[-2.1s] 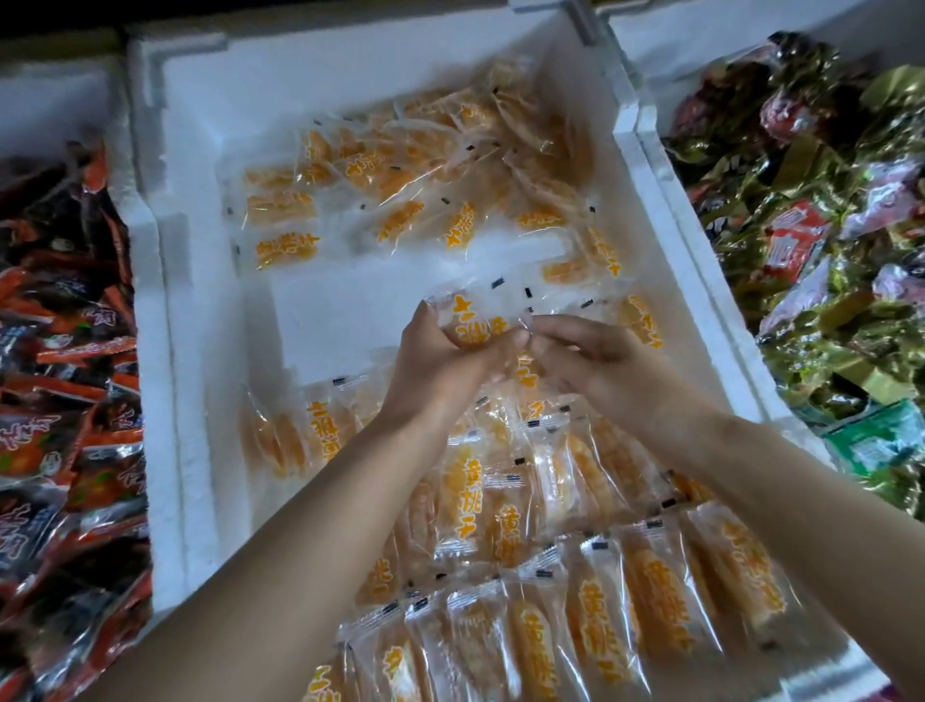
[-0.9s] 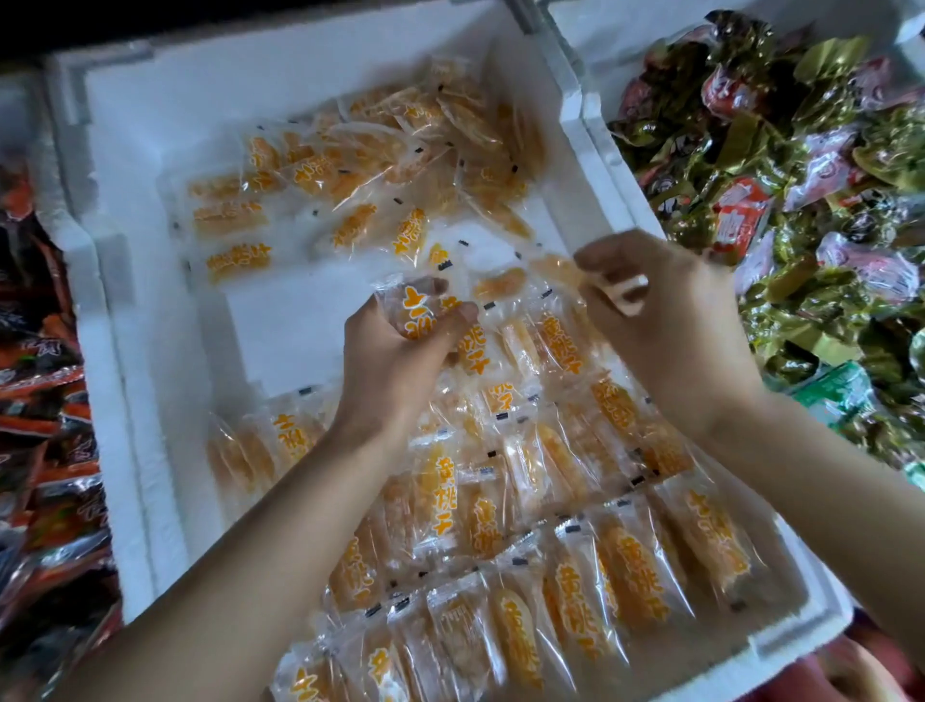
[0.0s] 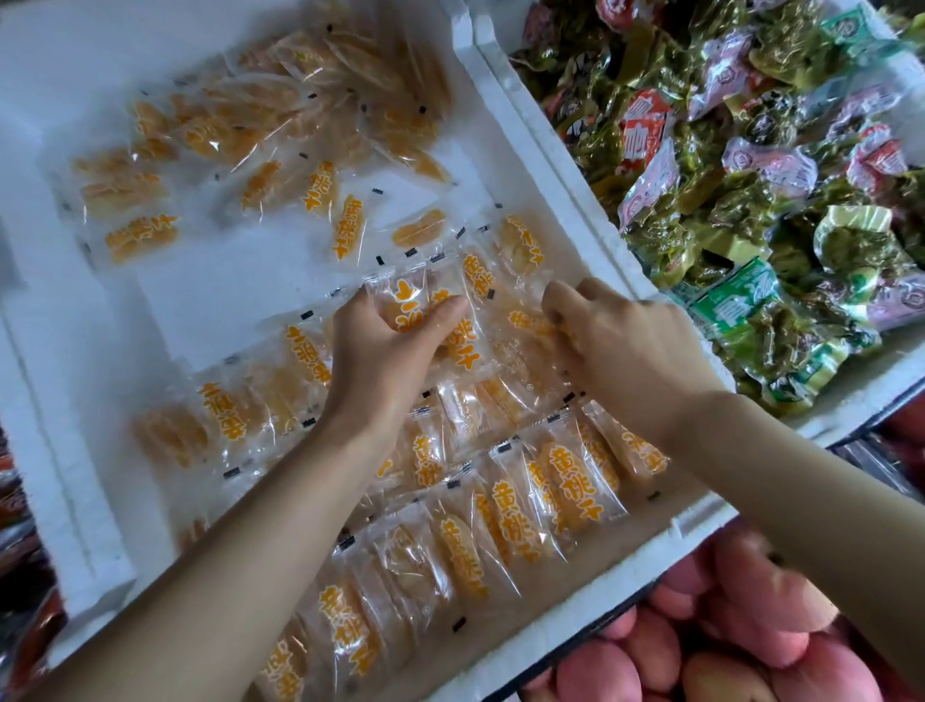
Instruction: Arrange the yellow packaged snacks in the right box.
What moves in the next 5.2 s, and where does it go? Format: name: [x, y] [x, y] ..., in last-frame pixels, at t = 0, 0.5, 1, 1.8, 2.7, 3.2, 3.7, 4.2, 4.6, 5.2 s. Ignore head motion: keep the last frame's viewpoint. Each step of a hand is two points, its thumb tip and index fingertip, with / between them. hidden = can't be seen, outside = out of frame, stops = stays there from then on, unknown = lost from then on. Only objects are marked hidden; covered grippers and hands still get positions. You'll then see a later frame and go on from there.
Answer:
yellow dried peach packet: [406, 304] [426, 312] [439, 317] [432, 332] [434, 331] [408, 393] [412, 439] stops
yellow dried peach packet: [458, 337] [475, 348] [491, 353] [453, 372] [475, 346] [489, 358] [470, 388] [492, 386] stops
yellow dried peach packet: [532, 324] [527, 316] [540, 325] [538, 336] hidden hidden [530, 352] stops
yellow dried peach packet: [348, 227] [348, 227] [348, 227] [348, 227] [348, 227] [348, 227] [348, 227] [348, 227] [354, 222] [325, 246]
left hand: [457, 301]/[428, 298] [481, 303]/[448, 304] [488, 312]/[470, 303] [455, 296]/[444, 308] [509, 345]/[471, 315] [428, 396]/[419, 366] [391, 388]/[381, 378] [375, 315]/[369, 302] [363, 239]/[317, 217] [355, 268]/[350, 273]
right hand: [553, 323]/[553, 304] [554, 348]/[521, 328] [562, 323]/[557, 297] [524, 346]/[536, 298] [473, 379]/[488, 301] [474, 374]/[485, 322] [475, 405]/[465, 352] [438, 298]/[422, 260] [405, 237]/[396, 195] [370, 246]/[391, 242]

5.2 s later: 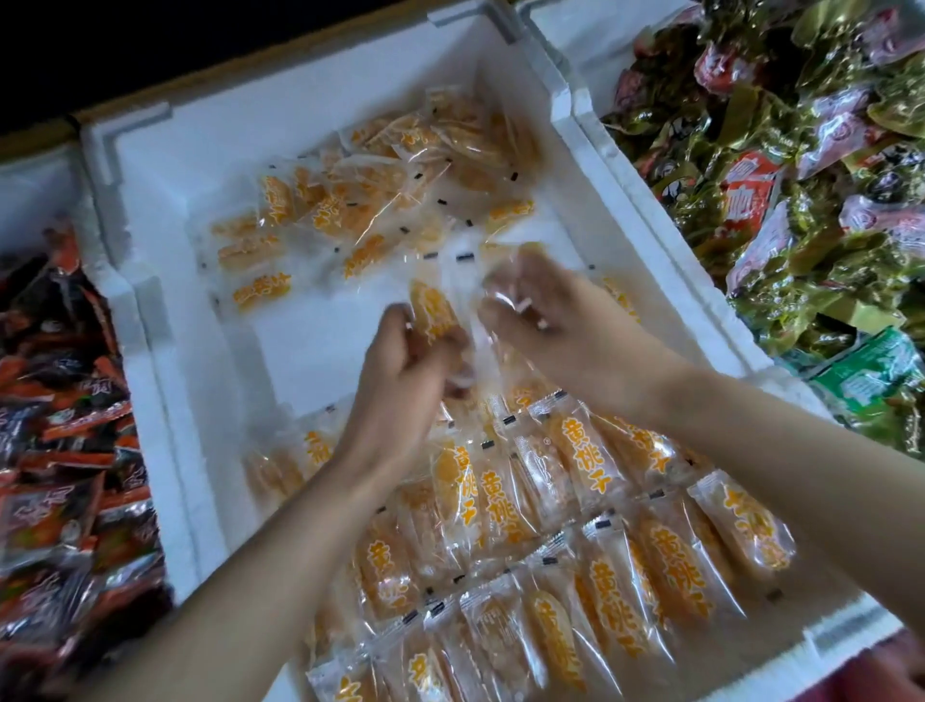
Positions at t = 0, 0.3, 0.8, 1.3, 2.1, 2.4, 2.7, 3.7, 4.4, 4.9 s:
yellow dried peach packet: [432, 311] [446, 432] [394, 476] [363, 485] [390, 478] [391, 479] [392, 500] [418, 538] [468, 521] [468, 521]
yellow dried peach packet: [509, 294] [514, 423] [466, 430] [419, 493] [485, 505] [496, 499] [493, 503] [469, 517] [510, 494] [510, 494]
yellow dried peach packet: [423, 252] [423, 252] [423, 252] [423, 252] [423, 252] [423, 252] [423, 252] [423, 252] [423, 252] [440, 245]
yellow dried peach packet: [364, 255] [364, 255] [364, 255] [364, 255] [364, 255] [364, 255] [364, 255] [364, 255] [359, 267] [354, 277]
left hand: [458, 333]/[454, 338] [484, 453]/[471, 443] [422, 491]/[424, 508] [413, 500]/[368, 471] [398, 467]/[381, 474] [378, 464]/[358, 455] [367, 503]/[370, 485] [420, 565]/[395, 469] [466, 270]/[440, 209] [450, 274]/[429, 235]
right hand: [478, 316]/[497, 311] [488, 447]/[503, 441] [467, 454]/[507, 441] [453, 509]/[430, 458] [479, 503]/[470, 447] [487, 465]/[491, 414] [494, 477]/[459, 416] [455, 521]/[421, 463] [501, 272]/[505, 202] [505, 240]/[491, 208]

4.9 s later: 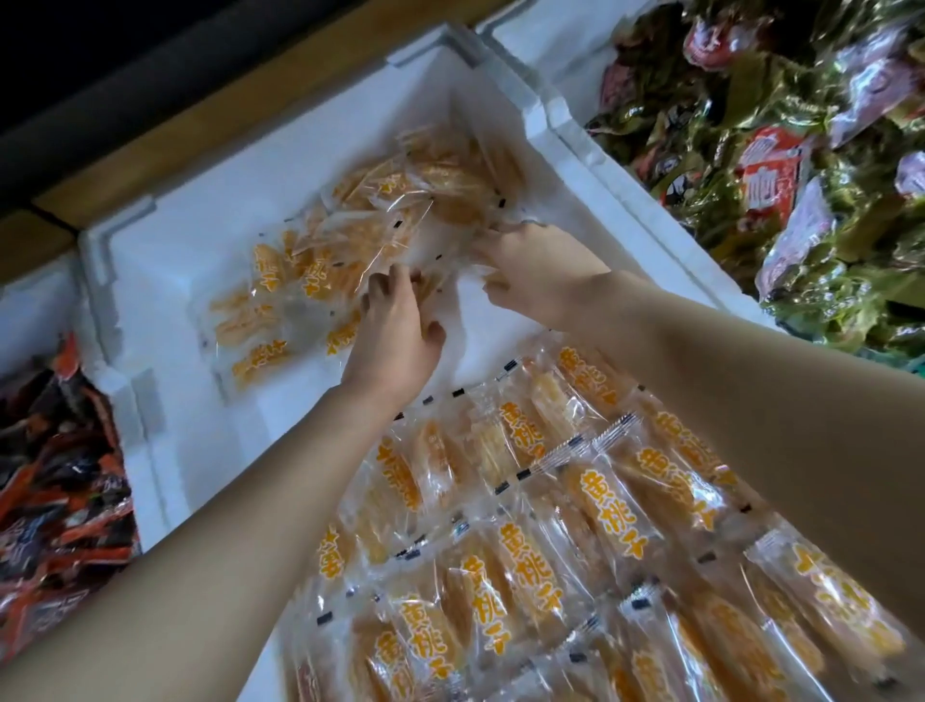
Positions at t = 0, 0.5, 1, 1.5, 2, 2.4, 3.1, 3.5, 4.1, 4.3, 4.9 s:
yellow dried peach packet: [426, 290] [432, 301] [405, 273] [329, 348] [295, 482] [245, 555] [27, 651] [67, 656] [149, 665] [141, 658] [161, 627]
yellow dried peach packet: [499, 275] [493, 292] [485, 294] [418, 334] [330, 536] [216, 671] [234, 672] outside hidden hidden hidden
yellow dried peach packet: [494, 243] [473, 271] [444, 308] [412, 350] [297, 541] [241, 680] outside outside outside [290, 626] [353, 611]
yellow dried peach packet: hidden hidden [429, 360] [371, 428] [343, 604] outside outside outside outside outside outside
yellow dried peach packet: [344, 336] [337, 353] stops
left hand: [443, 317]/[417, 280] [452, 309]/[399, 305] [416, 284]/[391, 275] [338, 367]/[318, 361] [271, 514]/[311, 506] [237, 606]/[254, 565] [40, 684]/[14, 681] outside/[70, 662] outside/[132, 661] outside/[119, 664] outside/[144, 619]
right hand: [497, 272]/[479, 240] [479, 267]/[511, 298] [492, 311]/[497, 259] [416, 355]/[416, 301] [327, 567]/[328, 501] outside/[214, 593] [294, 613]/[279, 590] [292, 637]/[270, 670] outside [295, 675]/[317, 610] [357, 541]/[354, 553]

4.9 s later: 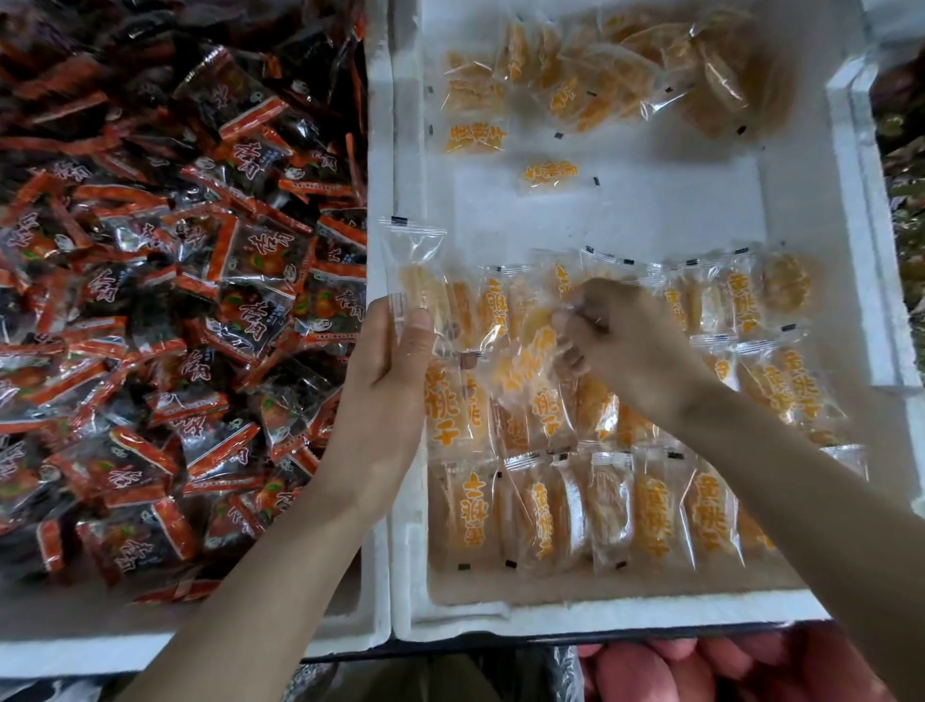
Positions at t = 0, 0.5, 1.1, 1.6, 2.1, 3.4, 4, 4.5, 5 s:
yellow dried peach packet: [421, 287] [441, 303] [619, 293] [592, 373] [698, 382] [683, 392] stops
yellow dried peach packet: [528, 359] [522, 399] [554, 405] hidden hidden hidden hidden hidden hidden
yellow dried peach packet: [441, 402] [455, 420] [510, 435] [564, 425] [570, 388] [577, 394] hidden hidden hidden
yellow dried peach packet: [549, 172] [549, 172] [549, 172] [549, 172] [549, 172] [549, 172] [560, 191] [496, 179] [494, 162]
left hand: [434, 303]/[434, 270] [451, 319]/[469, 305] [543, 403]/[507, 343] [593, 388]/[575, 342] [578, 340]/[586, 313] [609, 383]/[591, 326] [543, 208]/[557, 165] [500, 186]/[492, 165] [511, 168]/[499, 166]
right hand: [568, 312]/[560, 319] [523, 350]/[519, 352] [618, 295]/[657, 286] [606, 421]/[627, 398] [704, 353]/[737, 321] [716, 375]/[704, 346] [634, 134]/[631, 42] [587, 172]/[581, 122] [577, 186]/[593, 134]

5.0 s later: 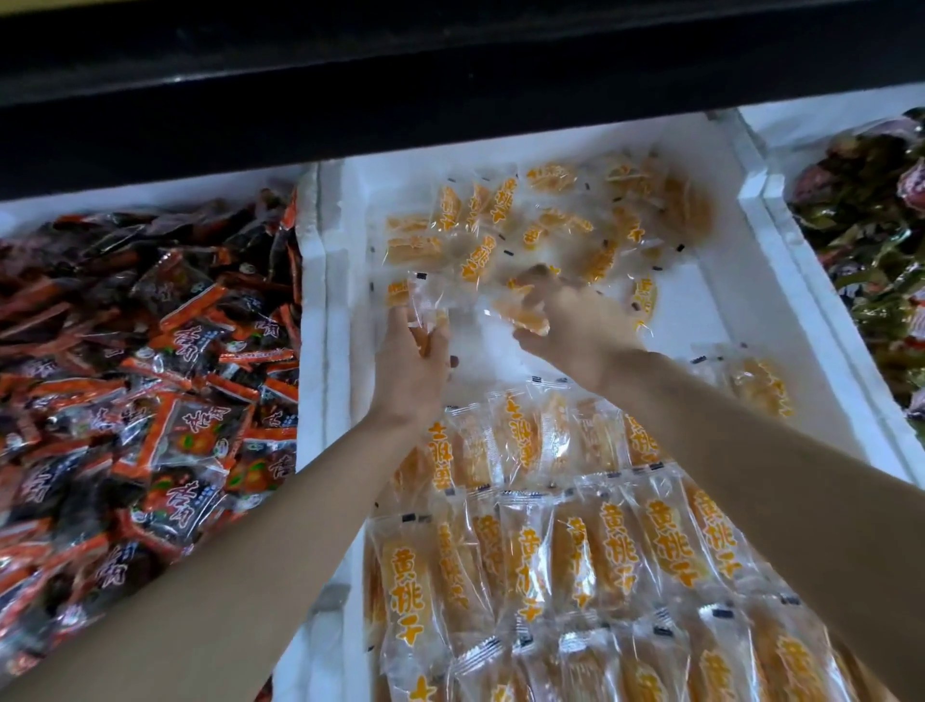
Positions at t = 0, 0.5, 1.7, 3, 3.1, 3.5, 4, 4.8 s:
yellow dried peach packet: [423, 311] [527, 290] [611, 304] [431, 387] [486, 406] [539, 383] [562, 383] [680, 409]
yellow dried peach packet: [642, 301] [647, 305] [678, 270] [508, 440] [530, 434] [641, 391] [639, 421] [740, 403]
yellow dried peach packet: [520, 314] [586, 341] [642, 359] [475, 444] [518, 480] hidden hidden hidden
left hand: [442, 313]/[432, 312] [560, 306]/[541, 311] [675, 349]/[635, 296] [516, 435]/[468, 386] [560, 466]/[516, 401] [585, 424]/[555, 386] [602, 406]/[566, 382] [723, 415]/[736, 415]
right hand: [512, 320]/[520, 271] [658, 298]/[665, 272] [656, 282]/[687, 267] [495, 395]/[492, 382] [514, 427]/[517, 430] [641, 330]/[620, 346] [632, 362]/[615, 359] [747, 481]/[744, 474]

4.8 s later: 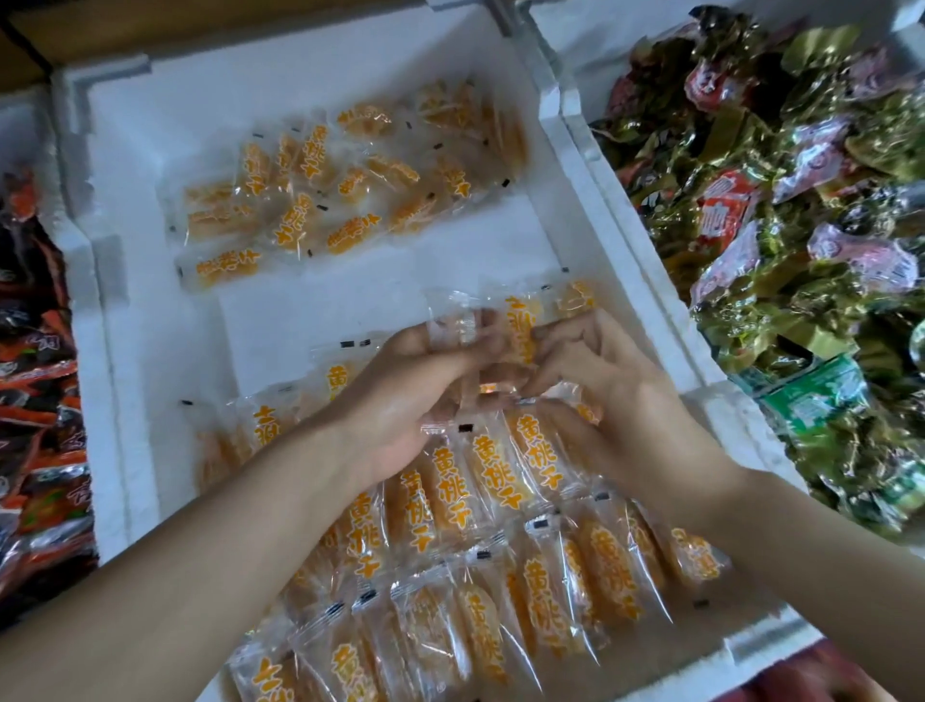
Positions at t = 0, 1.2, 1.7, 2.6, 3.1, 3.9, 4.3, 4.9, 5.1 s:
yellow dried peach packet: [460, 347] [468, 311] [513, 308] [657, 406] [647, 472] [607, 551] [606, 569] [695, 541] hidden
left hand: [508, 344]/[518, 342] [472, 273]/[477, 293] [501, 266]/[491, 265] [643, 364]/[659, 349] [661, 465]/[678, 424] [572, 665]/[559, 557] [579, 651]/[557, 566] [397, 275]/[388, 225] [411, 240]/[397, 170]
right hand: [536, 403]/[531, 397] [562, 292]/[588, 288] [584, 293]/[578, 266] [722, 467]/[723, 451] [714, 571]/[740, 496] [606, 500]/[587, 495] [586, 587]/[581, 538] [487, 229]/[510, 179] [485, 187]/[520, 129]

